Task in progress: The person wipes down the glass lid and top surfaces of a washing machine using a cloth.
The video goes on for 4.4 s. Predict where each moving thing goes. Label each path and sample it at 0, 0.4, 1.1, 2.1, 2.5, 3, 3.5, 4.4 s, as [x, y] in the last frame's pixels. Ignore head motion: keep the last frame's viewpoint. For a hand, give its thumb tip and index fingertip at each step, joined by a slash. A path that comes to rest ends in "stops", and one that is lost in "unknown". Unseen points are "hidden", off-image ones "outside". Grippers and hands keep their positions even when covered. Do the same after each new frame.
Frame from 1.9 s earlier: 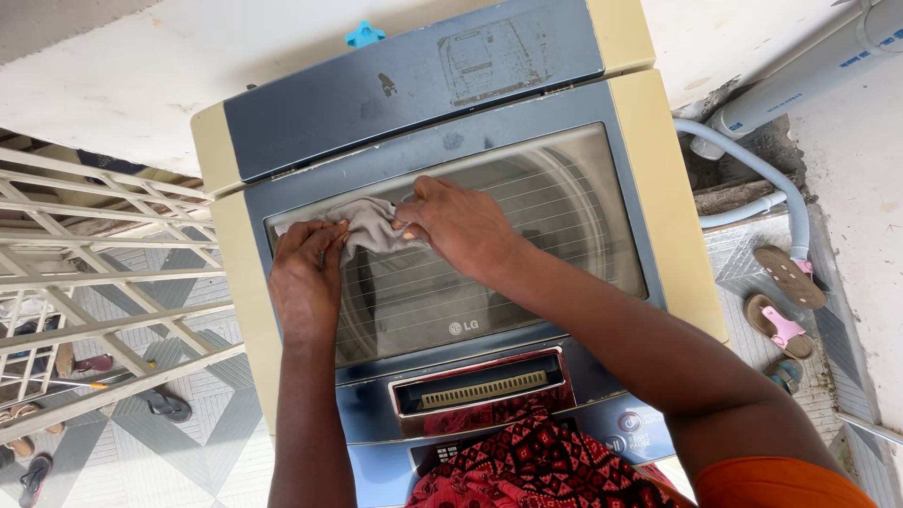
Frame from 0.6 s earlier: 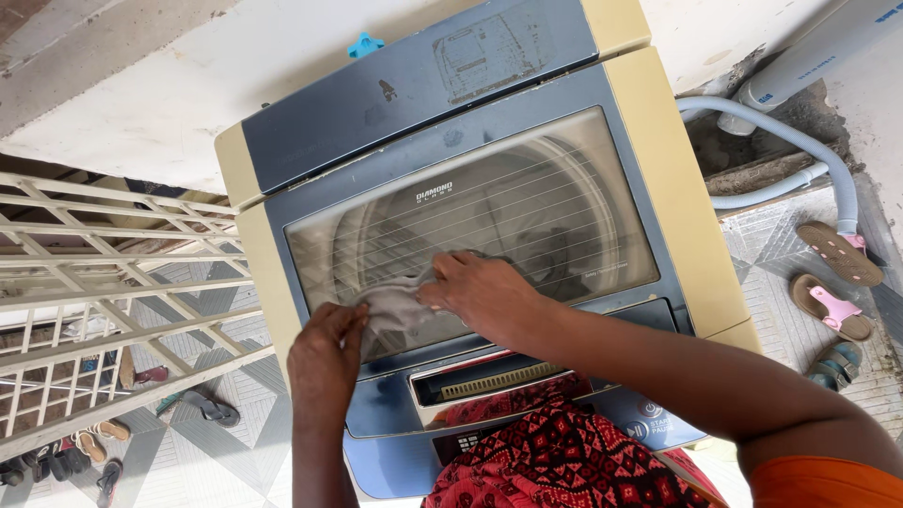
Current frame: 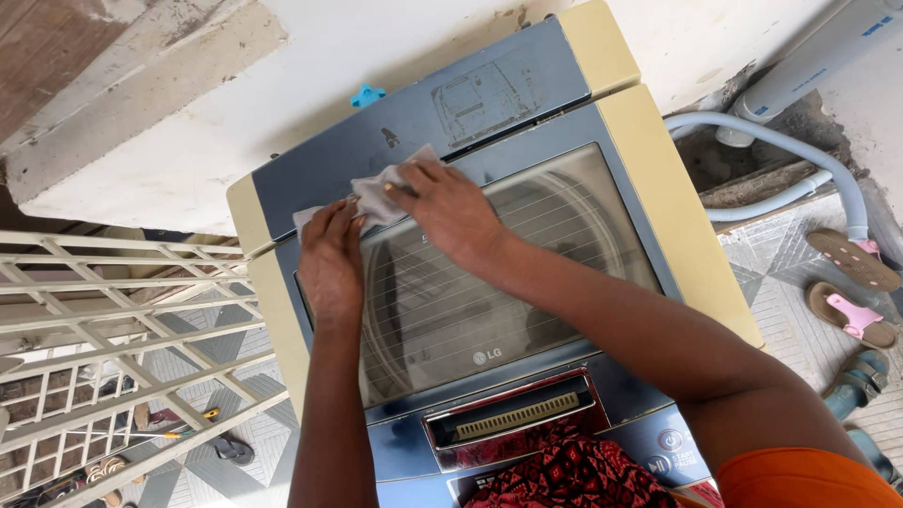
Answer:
grey cloth: [370, 198] [307, 194] [470, 94] [461, 82] [493, 86] [320, 171] [386, 139] [386, 166]
left hand: [360, 222]/[353, 206] [297, 220]/[285, 200] [449, 120]/[442, 88] [439, 115]/[431, 85] [471, 112]/[468, 78] [304, 191]/[295, 169] [367, 164]/[357, 140] [370, 188]/[361, 157]
right hand: [421, 208]/[395, 184] [349, 203]/[316, 183] [519, 105]/[494, 71] [520, 90]/[491, 57] [541, 107]/[536, 62] [370, 177]/[348, 146] [446, 136]/[418, 113] [442, 188]/[426, 147]

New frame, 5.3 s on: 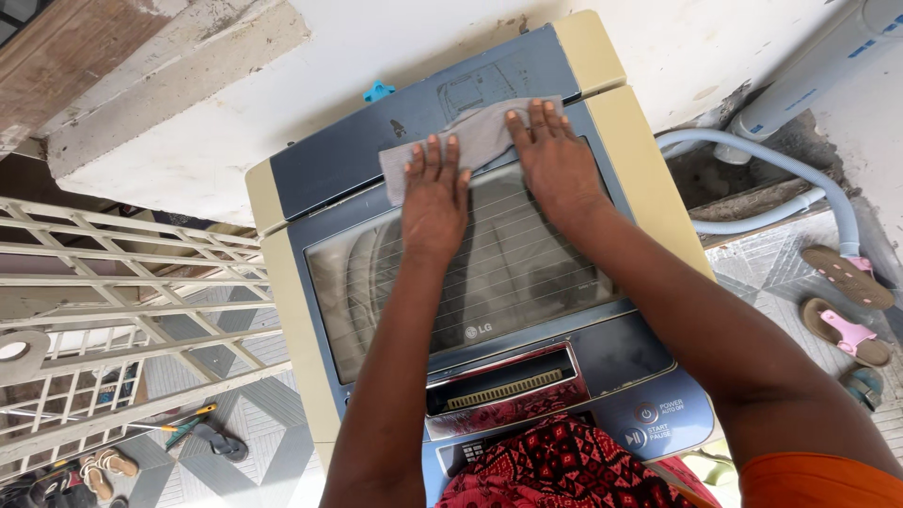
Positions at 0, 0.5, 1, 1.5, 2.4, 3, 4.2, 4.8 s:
grey cloth: [477, 141] [378, 180] [366, 193] [516, 141] [459, 194] [461, 279] [386, 240] [459, 294]
left hand: [465, 173]/[447, 138] [376, 209]/[350, 179] [370, 221]/[333, 198] [525, 188]/[489, 139] [479, 238]/[436, 197] [478, 323]/[435, 278] [404, 277]/[365, 247] [482, 334]/[428, 289]
right hand: [533, 149]/[515, 111] [429, 188]/[415, 153] [414, 200]/[397, 168] [578, 155]/[564, 110] [511, 212]/[495, 175] [525, 311]/[506, 272] [436, 254]/[421, 225] [522, 325]/[504, 290]

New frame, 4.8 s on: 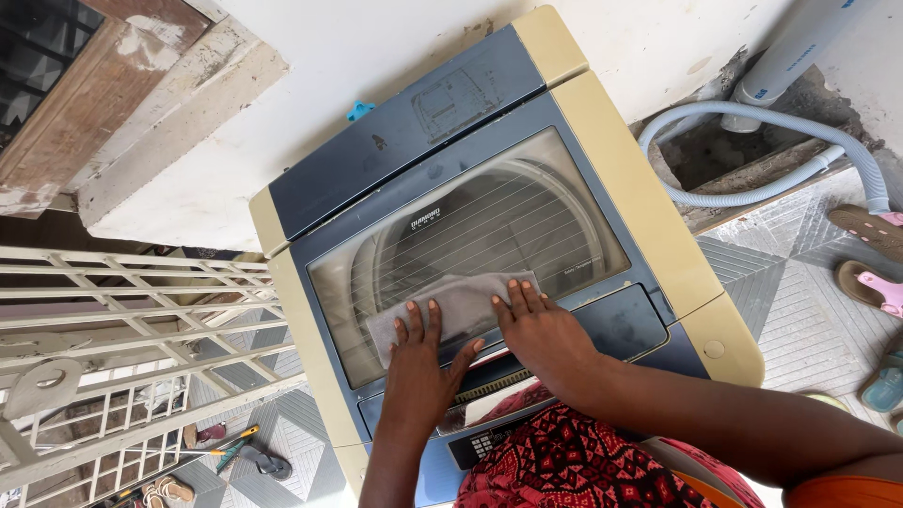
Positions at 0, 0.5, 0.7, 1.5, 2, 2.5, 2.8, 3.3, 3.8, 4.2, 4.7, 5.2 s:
grey cloth: [457, 303] [433, 227] [471, 272] [493, 202] [526, 253] [508, 201] [517, 272] [475, 202] [489, 263] [475, 269] [457, 232] [465, 301]
left hand: [481, 341]/[427, 301] [467, 276]/[411, 235] [503, 319]/[441, 271] [527, 264]/[471, 206] [570, 322]/[508, 253] [545, 262]/[493, 204] [542, 332]/[491, 272] [516, 260]/[462, 211] [509, 316]/[461, 265] [507, 278]/[471, 232] [473, 229]/[440, 192] [489, 310]/[455, 266]
right hand: [521, 330]/[500, 296] [487, 240]/[471, 206] [538, 296]/[520, 260] [559, 234]/[538, 183] [585, 288]/[575, 234] [564, 230]/[553, 177] [591, 311]/[574, 266] [525, 215]/[520, 178] [560, 292]/[537, 253] [488, 261]/[493, 204] [461, 205]/[466, 151] [475, 289]/[471, 237]

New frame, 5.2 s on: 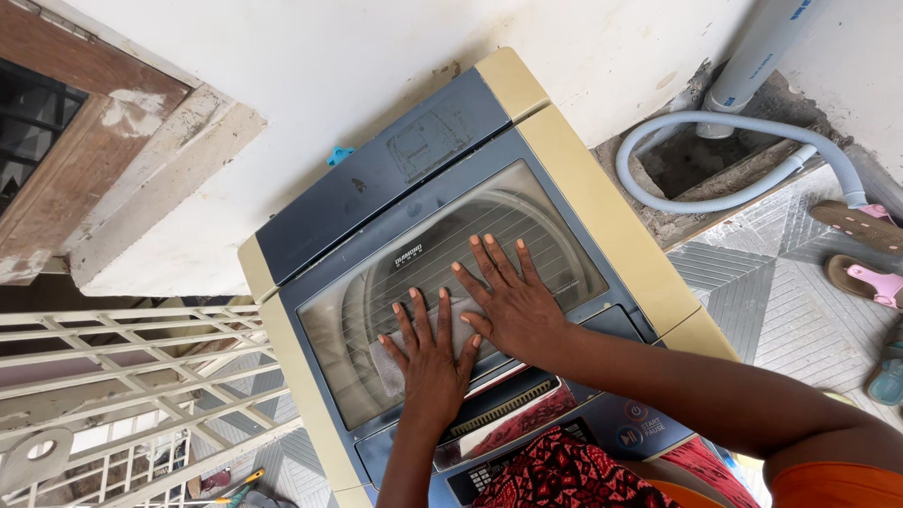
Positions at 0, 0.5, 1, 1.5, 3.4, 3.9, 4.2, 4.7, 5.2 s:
grey cloth: [454, 330] [420, 276] [434, 341] [386, 300] [400, 308] [398, 302] [394, 305] [389, 314] [377, 314]
left hand: [478, 338]/[443, 295] [439, 276]/[407, 243] [452, 348]/[423, 311] [398, 301]/[369, 274] [415, 306]/[376, 274] [411, 304]/[370, 273] [410, 303]/[370, 271] [407, 308]/[367, 277] [401, 307]/[364, 276]
right hand: [463, 318]/[457, 266] [422, 253]/[411, 211] [443, 333]/[432, 288] [387, 290]/[372, 253] unknown

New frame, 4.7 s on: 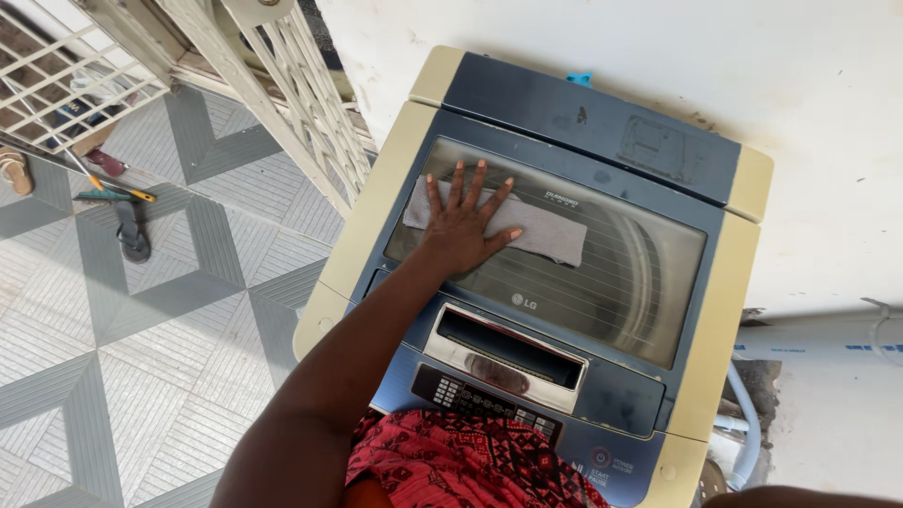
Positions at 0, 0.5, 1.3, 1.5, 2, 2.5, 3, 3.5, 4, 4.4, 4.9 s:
grey cloth: [497, 223] [496, 214] [511, 225] [517, 210] [523, 185] [531, 171] [560, 165] [526, 157] [532, 146] [549, 148] [544, 151]
left hand: [520, 234]/[509, 182] [518, 229]/[510, 180] [535, 242]/[526, 193] [541, 225]/[530, 170] [540, 192]/[532, 146] [528, 160]/[515, 121] [535, 180]/[533, 162] [508, 152]/[494, 155] [514, 155]/[497, 143] [537, 182]/[519, 144] [531, 179]/[513, 148]
right hand: [829, 289]/[836, 197] [504, 239]/[525, 197] [528, 253]/[544, 211] [534, 235]/[552, 197] [535, 204]/[554, 172] [543, 191]/[564, 154] [572, 188]/[575, 170] [540, 195]/[542, 168] [541, 199]/[549, 173] [559, 186]/[570, 176] [559, 182]/[567, 179]

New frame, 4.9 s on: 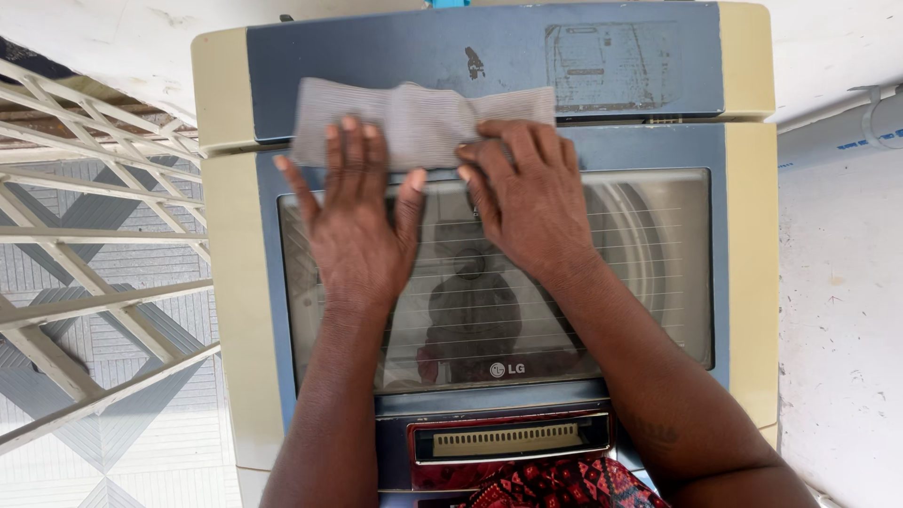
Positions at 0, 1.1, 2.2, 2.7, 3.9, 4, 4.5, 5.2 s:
grey cloth: [423, 124] [379, 124] [407, 117] [418, 114] [411, 115] [373, 134] [378, 132] [396, 106]
left hand: [425, 182]/[377, 134] [389, 159]/[350, 128] [411, 176]/[368, 130] [421, 181]/[373, 129] [411, 175]/[378, 140] [368, 161]/[338, 136] [373, 162]/[336, 135] [351, 150]/[333, 121]
right hand: [467, 165]/[476, 150] [446, 181]/[451, 165] [461, 160]/[468, 142] [469, 158]/[476, 138] [456, 161]/[471, 138] [427, 191]/[436, 167] [433, 196]/[447, 165] [481, 155]/[458, 120]

